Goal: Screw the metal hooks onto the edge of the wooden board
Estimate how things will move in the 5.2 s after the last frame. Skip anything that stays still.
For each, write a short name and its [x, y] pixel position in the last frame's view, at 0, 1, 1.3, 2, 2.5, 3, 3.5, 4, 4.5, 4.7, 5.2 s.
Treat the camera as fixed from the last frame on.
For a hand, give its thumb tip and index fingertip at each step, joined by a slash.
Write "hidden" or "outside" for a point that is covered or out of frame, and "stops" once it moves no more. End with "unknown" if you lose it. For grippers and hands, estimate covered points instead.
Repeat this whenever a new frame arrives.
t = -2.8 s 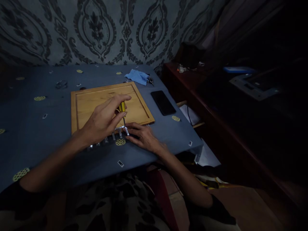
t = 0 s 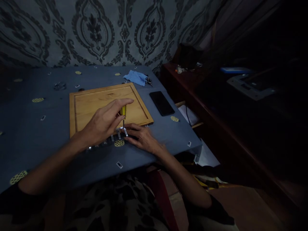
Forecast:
left hand: [124, 115]/[135, 101] [122, 115]/[134, 102] [123, 115]/[134, 104] [123, 115]/[133, 102] [124, 117]/[133, 102] [122, 114]/[132, 100] [123, 115]/[132, 100] [125, 117]/[135, 103] [123, 115]/[134, 102] [127, 115]/[131, 104] [122, 110]/[128, 98]

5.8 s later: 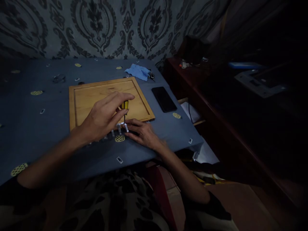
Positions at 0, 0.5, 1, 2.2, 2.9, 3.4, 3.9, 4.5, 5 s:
yellow and black screwdriver: [125, 108] [124, 108] [122, 104] [123, 107] [120, 103] [124, 108] [125, 110] [125, 111] [124, 109]
left hand: [127, 109]/[134, 99] [126, 108]/[133, 96] [122, 105]/[133, 91] [125, 109]/[131, 95] [122, 104]/[131, 90] [125, 108]/[133, 97] [129, 111]/[135, 98] [124, 110]/[137, 99] [126, 110]/[135, 97]

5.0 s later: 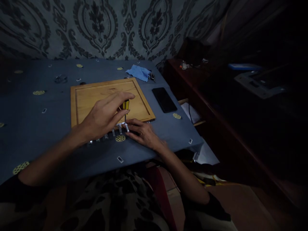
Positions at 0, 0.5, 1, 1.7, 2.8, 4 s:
left hand: [127, 110]/[136, 97] [127, 111]/[139, 103] [129, 114]/[141, 106] [131, 113]/[138, 103] [124, 107]/[135, 97] [125, 109]/[137, 100]

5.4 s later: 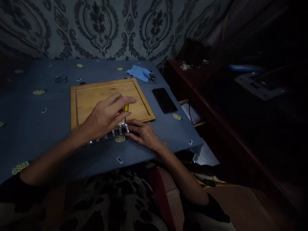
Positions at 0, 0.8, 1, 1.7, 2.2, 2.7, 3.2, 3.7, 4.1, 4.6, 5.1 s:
left hand: [129, 112]/[135, 102] [126, 109]/[134, 97] [126, 110]/[135, 98] [129, 112]/[138, 101] [124, 110]/[136, 99] [127, 110]/[132, 96] [127, 110]/[133, 97] [128, 111]/[134, 100] [131, 112]/[137, 99] [129, 108]/[138, 100] [128, 106]/[134, 93]

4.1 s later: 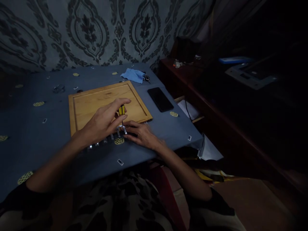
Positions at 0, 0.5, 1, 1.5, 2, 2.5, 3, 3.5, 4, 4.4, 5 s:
left hand: [125, 115]/[130, 101] [124, 111]/[131, 102] [122, 110]/[127, 96] [123, 112]/[127, 101] [123, 111]/[127, 100] [126, 113]/[130, 103] [130, 116]/[134, 105] [127, 114]/[130, 103] [122, 111]/[130, 101] [122, 114]/[131, 106] [119, 111]/[128, 101]

